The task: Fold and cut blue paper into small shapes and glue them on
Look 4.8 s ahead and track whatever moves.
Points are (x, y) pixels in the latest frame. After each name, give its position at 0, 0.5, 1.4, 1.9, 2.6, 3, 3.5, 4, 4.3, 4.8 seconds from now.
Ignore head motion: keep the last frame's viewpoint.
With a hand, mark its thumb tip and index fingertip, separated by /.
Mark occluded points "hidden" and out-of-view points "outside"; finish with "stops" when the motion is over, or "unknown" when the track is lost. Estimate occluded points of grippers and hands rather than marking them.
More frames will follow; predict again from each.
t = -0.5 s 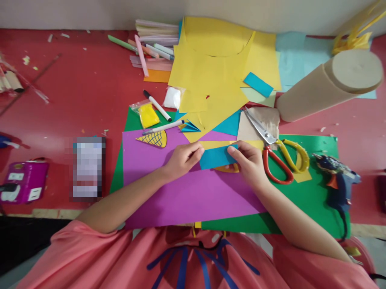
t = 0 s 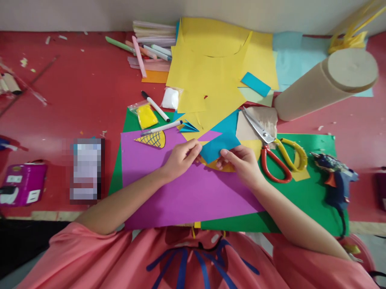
small folded blue paper square: (218, 148) (217, 151) (215, 162) (208, 150) (206, 147) (207, 149) (210, 147) (212, 153) (211, 155) (211, 156)
left hand: (202, 145)/(200, 153) (214, 166)/(213, 144) (213, 181)/(217, 143) (204, 153)/(205, 136) (203, 145)/(207, 139) unknown
right hand: (219, 150)/(221, 159) (216, 155)/(223, 163) (211, 166)/(218, 172) (217, 155)/(222, 160) (225, 154)/(211, 148) (217, 159)/(212, 153) (218, 152)/(222, 155) (216, 154)/(221, 142) (217, 153)/(218, 152) (217, 153)/(216, 155)

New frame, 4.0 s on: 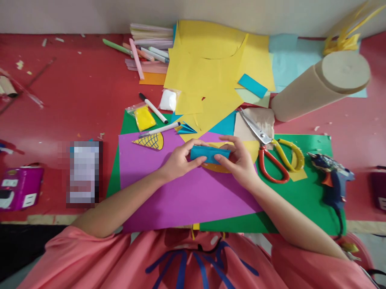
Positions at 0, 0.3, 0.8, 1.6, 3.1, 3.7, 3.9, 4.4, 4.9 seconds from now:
small folded blue paper square: (209, 154) (209, 156) (209, 158) (209, 158) (209, 159) (205, 168) (209, 159) stops
right hand: (214, 156)/(219, 143) (215, 154)/(216, 153) (214, 154)/(214, 157) (215, 154)/(214, 157) (215, 153)/(216, 159) (210, 167)/(212, 171) (214, 160)/(218, 165) stops

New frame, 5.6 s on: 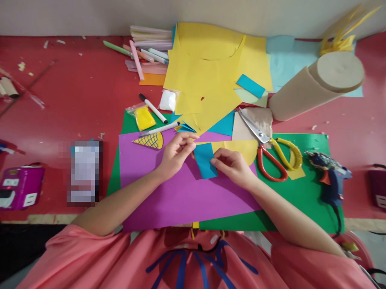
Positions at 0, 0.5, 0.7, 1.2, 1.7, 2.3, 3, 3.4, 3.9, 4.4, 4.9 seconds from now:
small folded blue paper square: (206, 161) (210, 154) (210, 154) (212, 152) (214, 150) (213, 147) (212, 145) (211, 146) (206, 152) (204, 151) (204, 147)
left hand: (195, 143)/(195, 138) (204, 153)/(195, 160) (204, 152)/(196, 160) (204, 154)/(194, 161) (204, 155)/(196, 161) (203, 152)/(190, 160) (204, 152)/(192, 162) (207, 156)/(201, 147) (208, 163)/(206, 149) (206, 160)/(206, 151) (199, 146)/(198, 145)
right hand: (211, 160)/(216, 165) (214, 154)/(219, 160) (213, 156)/(220, 162) (215, 154)/(221, 161) (218, 150)/(224, 157) (218, 149)/(221, 155) (215, 152)/(219, 159) (214, 154)/(220, 160) (208, 162)/(214, 168) (204, 168)/(211, 172) (215, 152)/(221, 160)

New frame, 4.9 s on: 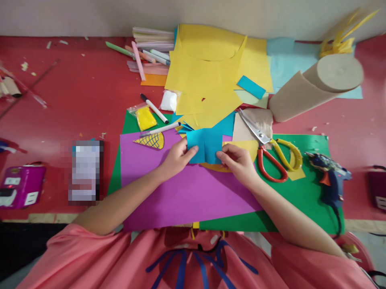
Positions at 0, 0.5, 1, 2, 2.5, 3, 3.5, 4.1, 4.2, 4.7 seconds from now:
small folded blue paper square: (204, 147) (206, 149) (214, 153) (211, 168) (210, 165) (213, 159) (215, 153) (212, 154) (213, 155) (216, 163)
left hand: (199, 146)/(199, 146) (200, 148)/(201, 145) (207, 159)/(207, 153) (193, 160)/(208, 163) (198, 152)/(204, 152) (196, 146)/(200, 144) (205, 155)/(201, 154) (205, 154)/(199, 158) (206, 155)/(200, 159) (207, 162)/(201, 167)
right hand: (216, 152)/(222, 160) (216, 153)/(222, 158) (212, 156)/(215, 161) (226, 146)/(218, 157) (211, 158)/(211, 162) (222, 147)/(223, 149) (231, 143)/(222, 142) (224, 146)/(223, 157) (222, 147)/(222, 157) (212, 159)/(212, 161)

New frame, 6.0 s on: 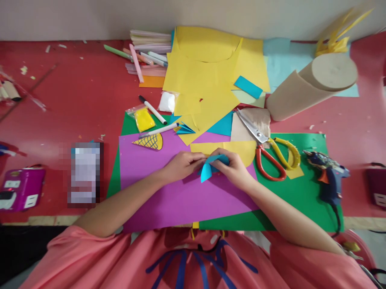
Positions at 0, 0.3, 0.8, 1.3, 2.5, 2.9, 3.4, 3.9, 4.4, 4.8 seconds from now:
small folded blue paper square: (211, 165) (214, 160) (214, 159) (213, 158) (217, 158) (216, 158) (214, 160) (212, 169) (209, 163) (211, 160)
left hand: (206, 160)/(200, 170) (204, 158)/(211, 159) (206, 158)/(212, 153) (208, 160)/(210, 151) (203, 158)/(214, 150) (199, 160)/(215, 150) (197, 158)/(210, 154) (201, 164)/(213, 165) (204, 161)/(205, 158) (201, 153)/(202, 156)
right hand: (209, 160)/(211, 164) (215, 154)/(216, 159) (216, 157)/(216, 160) (214, 157)/(213, 162) (216, 157)/(214, 158) (214, 157)/(211, 156) (217, 157)/(210, 150) (211, 157)/(209, 158) (213, 156)/(211, 159) (215, 153)/(214, 155)

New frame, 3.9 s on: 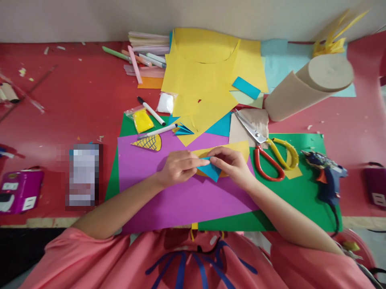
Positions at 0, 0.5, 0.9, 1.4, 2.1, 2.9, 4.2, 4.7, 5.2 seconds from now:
small folded blue paper square: (210, 169) (208, 164) (209, 161) (208, 163) (205, 171) (207, 166) (203, 164) (204, 171) (205, 170)
left hand: (199, 165)/(212, 166) (203, 162)/(204, 159) (199, 154)/(200, 157) (197, 149)/(197, 154) (203, 154)/(199, 162) (198, 165)/(207, 156) (201, 159)/(204, 157) (203, 162)/(202, 164) (200, 158)/(199, 162)
right hand: (209, 158)/(208, 159) (211, 157)/(210, 160) (213, 154)/(212, 156) (215, 157)/(207, 154) (212, 168)/(213, 162) (213, 157)/(216, 163) (208, 165)/(205, 162) (207, 168)/(205, 167) (210, 163)/(206, 162)

